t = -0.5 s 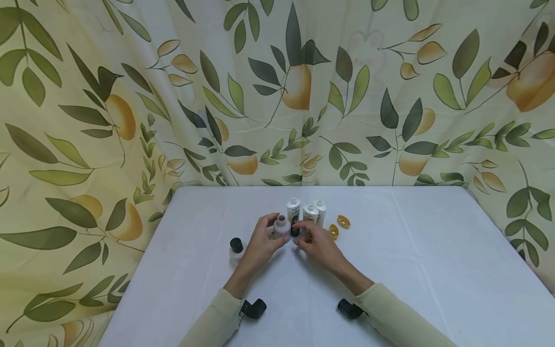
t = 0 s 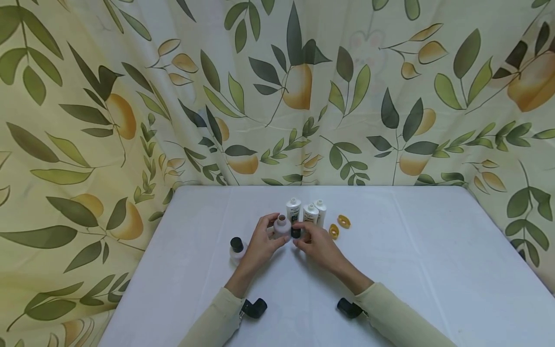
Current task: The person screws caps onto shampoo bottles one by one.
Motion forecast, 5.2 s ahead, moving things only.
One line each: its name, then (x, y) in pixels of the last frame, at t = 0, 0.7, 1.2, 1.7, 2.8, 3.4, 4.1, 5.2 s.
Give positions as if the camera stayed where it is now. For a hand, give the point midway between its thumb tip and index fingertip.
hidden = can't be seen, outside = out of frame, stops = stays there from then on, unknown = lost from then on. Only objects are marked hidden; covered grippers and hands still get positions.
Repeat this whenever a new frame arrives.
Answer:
black screw cap: (296, 231) (299, 238) (300, 241) (300, 242) (302, 232) (306, 223) (310, 215) (312, 206)
right hand: (303, 234) (306, 238) (307, 242) (307, 243) (309, 233) (313, 224) (318, 217) (320, 209)

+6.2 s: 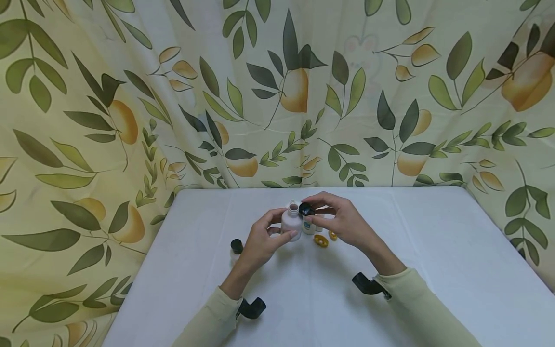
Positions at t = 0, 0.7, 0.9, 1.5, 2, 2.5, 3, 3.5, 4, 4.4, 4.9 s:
right hand: (314, 211) (316, 209) (316, 207) (317, 201) (317, 196) (314, 199) (310, 204) (311, 204) (312, 204) (308, 204) (305, 208)

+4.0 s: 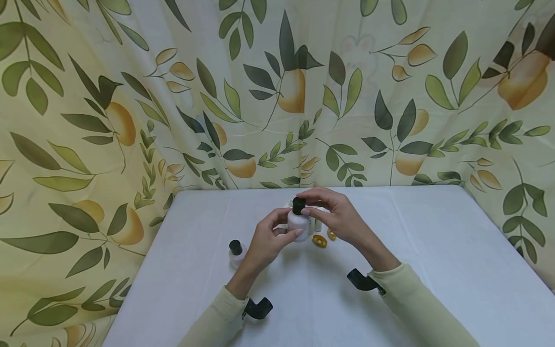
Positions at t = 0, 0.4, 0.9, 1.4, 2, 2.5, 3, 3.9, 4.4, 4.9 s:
right hand: (310, 204) (306, 204) (303, 209) (309, 207) (307, 208) (304, 209) (299, 214) (307, 212) stops

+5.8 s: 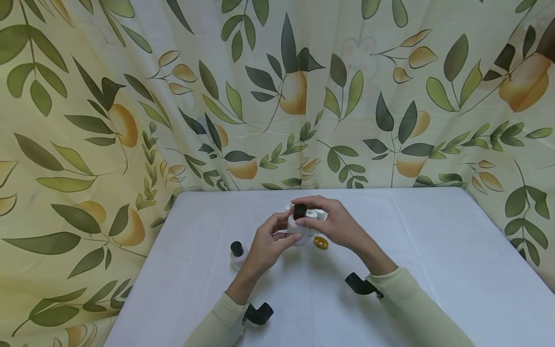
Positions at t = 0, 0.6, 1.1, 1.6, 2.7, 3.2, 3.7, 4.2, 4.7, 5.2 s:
round pale pink bottle: (297, 229) (297, 229) (299, 230) (298, 227) (282, 238) (274, 243) (265, 245) (261, 250) (261, 257) (262, 258)
black screw cap: (300, 211) (299, 210) (299, 212) (298, 210) (281, 225) (273, 229) (265, 234) (261, 237) (259, 244) (260, 244)
left hand: (308, 225) (308, 225) (309, 226) (309, 223) (295, 234) (287, 239) (278, 243) (272, 246) (269, 251) (269, 251)
right hand: (304, 212) (306, 211) (305, 213) (304, 210) (291, 226) (283, 230) (275, 235) (270, 239) (268, 243) (270, 245)

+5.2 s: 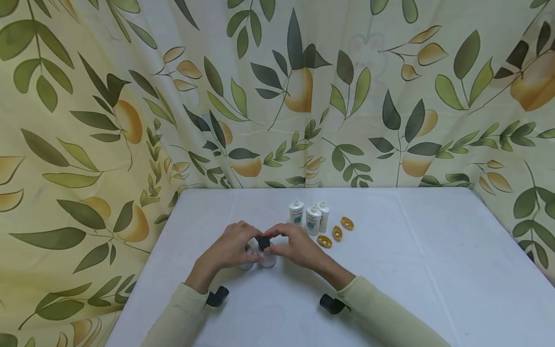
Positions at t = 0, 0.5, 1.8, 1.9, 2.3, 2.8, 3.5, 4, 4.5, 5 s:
yellow oval cap: (324, 242) (324, 242) (324, 242) (324, 242) (324, 242) (324, 241) (323, 239) (324, 239) (327, 234) (329, 230)
left hand: (273, 249) (281, 239) (303, 208) (305, 207) (307, 203) (305, 203) (308, 209) (308, 212) (307, 207) (307, 203)
right hand: (274, 243) (289, 243) (329, 235) (331, 235) (334, 234) (334, 237) (333, 239) (332, 240) (335, 237) (335, 232)

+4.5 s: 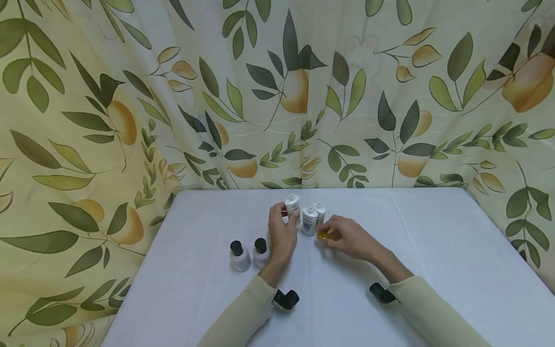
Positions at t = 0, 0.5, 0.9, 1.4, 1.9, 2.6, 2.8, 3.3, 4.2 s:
white labeled shampoo bottle: (292, 207) (292, 203) (292, 201) (285, 200) (292, 212) (293, 216) (294, 217) (298, 216) (301, 215)
yellow oval cap: (323, 235) (326, 231) (325, 225) (325, 215) (322, 210) (316, 202) (315, 199) (310, 193) (306, 194)
left hand: (304, 207) (304, 203) (303, 202) (299, 204) (304, 216) (303, 220) (305, 220) (308, 219) (312, 217)
right hand: (331, 237) (332, 233) (331, 225) (332, 216) (328, 210) (325, 204) (324, 201) (320, 194) (317, 194)

